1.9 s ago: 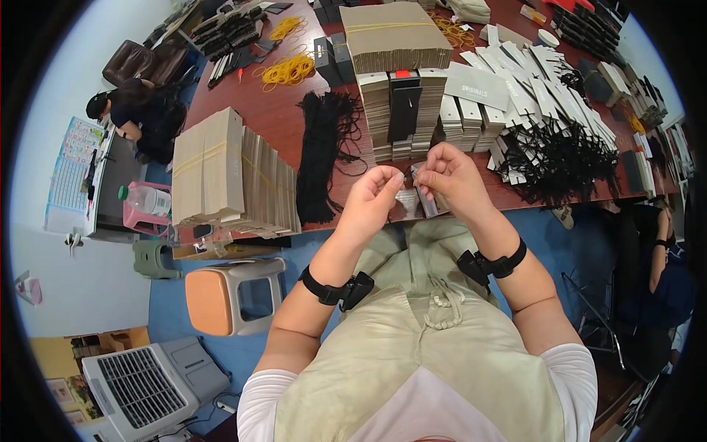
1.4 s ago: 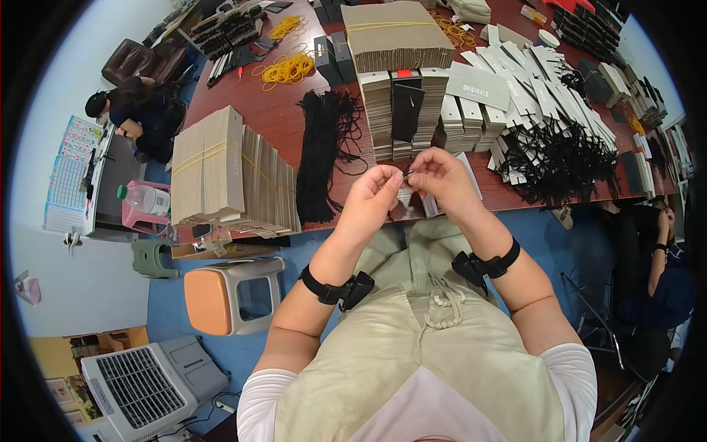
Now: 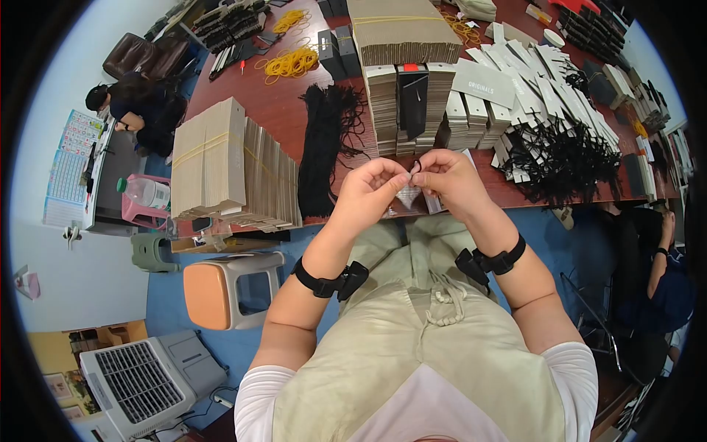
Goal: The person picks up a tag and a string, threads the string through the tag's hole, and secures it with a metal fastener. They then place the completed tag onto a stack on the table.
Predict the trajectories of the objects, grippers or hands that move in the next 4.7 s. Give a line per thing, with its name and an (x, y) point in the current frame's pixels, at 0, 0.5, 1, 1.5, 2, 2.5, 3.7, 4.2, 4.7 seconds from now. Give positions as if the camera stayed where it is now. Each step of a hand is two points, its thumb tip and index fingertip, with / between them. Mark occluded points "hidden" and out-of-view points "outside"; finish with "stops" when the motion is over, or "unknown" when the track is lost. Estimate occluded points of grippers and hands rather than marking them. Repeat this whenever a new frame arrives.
left hand: (404, 174)/(405, 174) (404, 179)/(401, 176) (402, 185)/(404, 176) (399, 174)/(400, 175) (396, 168)/(399, 170) (398, 169)/(401, 173) (391, 166)/(388, 163) (412, 177)/(419, 193) (400, 174)/(409, 182)
right hand: (414, 178)/(415, 172) (419, 176)/(418, 175) (417, 174)/(423, 172) (416, 177)/(423, 175) (416, 168)/(420, 165) (416, 180)/(411, 171) (434, 181)/(432, 175) (485, 94)/(490, 81) (486, 96)/(489, 87)

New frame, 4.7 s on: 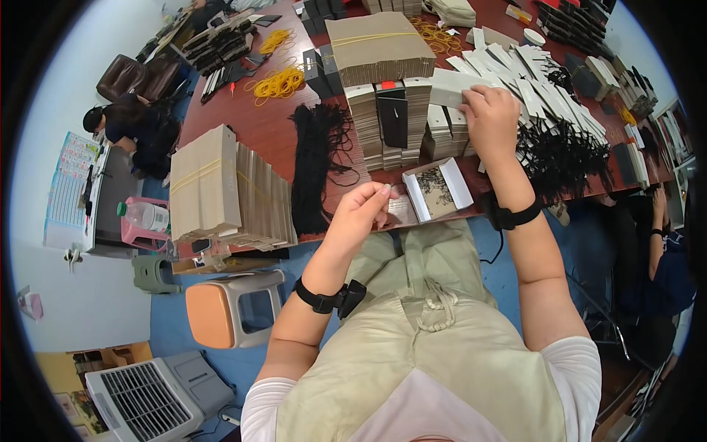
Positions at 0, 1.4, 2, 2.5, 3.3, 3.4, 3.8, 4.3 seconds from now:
black string: (395, 188) (387, 126) (389, 152) (393, 150) (405, 164) (407, 166) (394, 167) (403, 176)
light gray paper hang tag: (455, 88) (389, 131) (394, 158) (408, 163) (413, 161) (409, 159) (414, 157) (419, 156)
left hand: (386, 188)/(395, 196) (375, 140)/(381, 143) (386, 171)/(394, 171) (366, 179)/(364, 167) (356, 184)/(362, 169) (365, 178)/(369, 161) (383, 174)/(376, 144) (395, 206)/(388, 171)
right hand: (465, 105)/(468, 95) (403, 113)/(406, 105) (391, 132)/(393, 136) (431, 116)/(425, 120) (425, 165)/(410, 149) (424, 165)/(409, 144) (397, 172)/(385, 154) (444, 134)/(430, 133)

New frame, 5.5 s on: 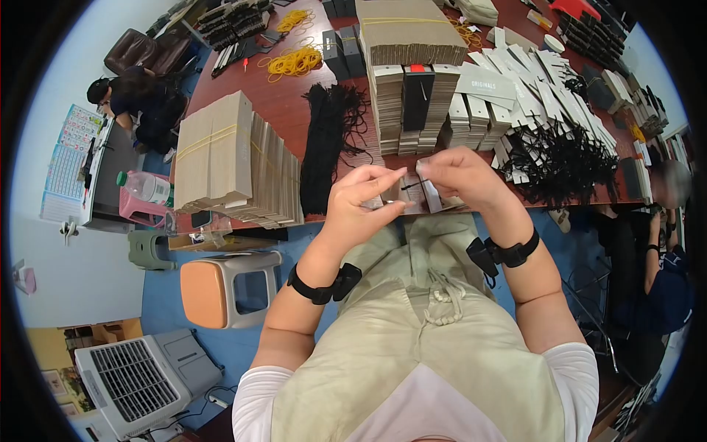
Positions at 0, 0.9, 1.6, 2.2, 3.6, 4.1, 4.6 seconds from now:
black string: hidden hidden hidden (389, 170) (403, 171) (394, 153) (417, 155)
left hand: (401, 205)/(405, 172) (396, 185)/(392, 154) (369, 161)/(362, 156) (384, 164)/(384, 161) (382, 172)/(383, 167) (329, 198)/(329, 184) (386, 170)/(389, 165)
right hand: (419, 170)/(444, 191) (554, 153)/(552, 158) (543, 132)/(546, 131) (393, 184)/(382, 165) (427, 170)/(413, 160) (502, 132)/(487, 112) (452, 163)/(441, 159)

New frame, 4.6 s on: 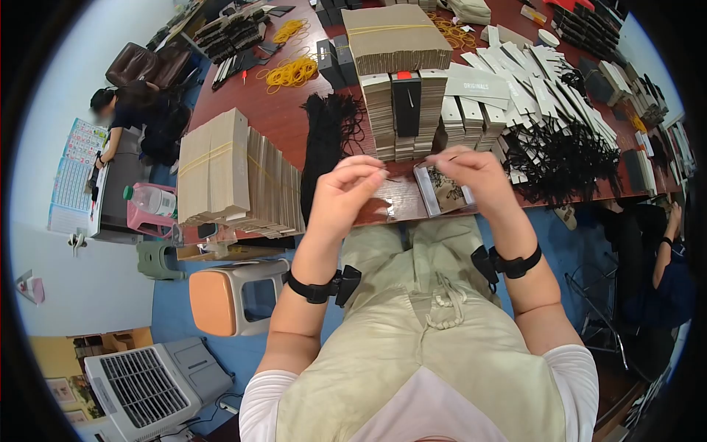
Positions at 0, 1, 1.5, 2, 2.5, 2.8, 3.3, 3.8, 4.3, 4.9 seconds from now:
black string: (409, 161) (408, 161) (415, 162) (410, 172) (405, 171) (411, 169) (409, 171) (411, 169) (414, 171) (407, 202)
small metal fastener pin: hidden hidden hidden hidden hidden (425, 167) (417, 168) (409, 170) (411, 176) hidden
left hand: (379, 178)/(382, 173) (389, 165)/(403, 149) (402, 176)/(407, 175) (400, 174)/(406, 172) (397, 172)/(401, 171) (403, 172)/(407, 171) (399, 174)/(404, 172) (398, 171)/(404, 170) (404, 177)/(409, 177) (407, 188)/(407, 181)
right hand: (444, 167)/(434, 164) (410, 171)/(399, 173) (413, 168)/(402, 169) (426, 166)/(423, 162) (450, 177)/(445, 172) (432, 167)/(437, 162) unknown

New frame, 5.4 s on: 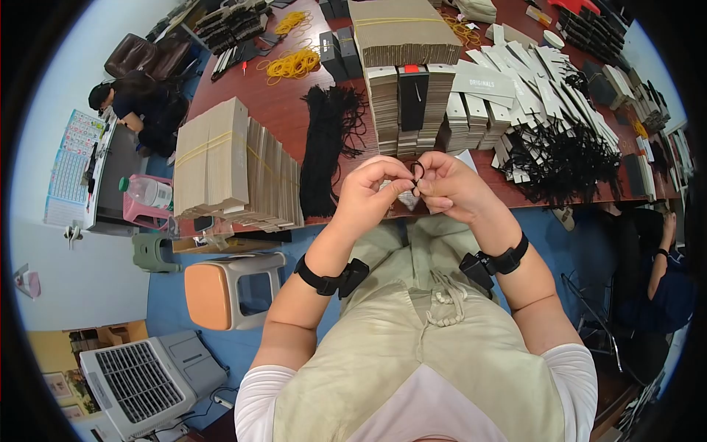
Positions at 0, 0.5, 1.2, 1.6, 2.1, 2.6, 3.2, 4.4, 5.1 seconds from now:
black string: (418, 176) (413, 176) (417, 166) (417, 169) (417, 170) (417, 173) (415, 170) (405, 187) (415, 186)
left hand: (410, 185)/(410, 174) (402, 180)/(401, 176) (406, 184)/(406, 179) (397, 173)/(403, 172) (398, 177)/(404, 176) (396, 179)/(404, 179) (399, 181)/(400, 173) (393, 181)/(393, 174) (398, 184)/(399, 186)
right hand: (421, 184)/(419, 175) (418, 178)/(420, 177) (416, 172)/(421, 171) (418, 177)/(424, 175) (418, 180)/(425, 178) (419, 185)/(425, 181) (417, 179)/(422, 176) (423, 174)/(421, 159) (416, 181)/(414, 178)

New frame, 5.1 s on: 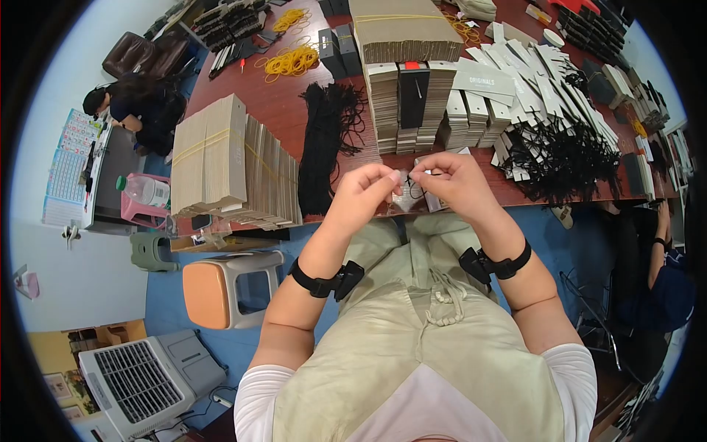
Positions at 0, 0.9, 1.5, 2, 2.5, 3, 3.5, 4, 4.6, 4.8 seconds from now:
black string: (415, 183) (421, 169) (403, 182) (405, 171) (405, 135) (428, 108) (408, 109) (396, 126) stops
light gray paper hang tag: (484, 78) (484, 78) (484, 75) (505, 51) (434, 115) (435, 113) (419, 107) (428, 107) (429, 121) (434, 120)
left hand: (398, 182)/(399, 184) (390, 191)/(395, 189) (397, 181)/(404, 191) (396, 171)/(407, 181) (392, 139)/(402, 153) (403, 113)/(418, 125) (397, 127)/(404, 141) (401, 135)/(400, 128) (404, 149)/(402, 145) (397, 146)/(393, 138)
right hand: (416, 178)/(414, 176) (454, 154)/(452, 151) (494, 88)/(497, 73) (515, 77)/(516, 66) (437, 143)/(429, 115) (431, 139)/(437, 112) (413, 118)/(443, 95) (429, 118)/(443, 111) (425, 129)/(433, 131) (434, 129)/(448, 132)

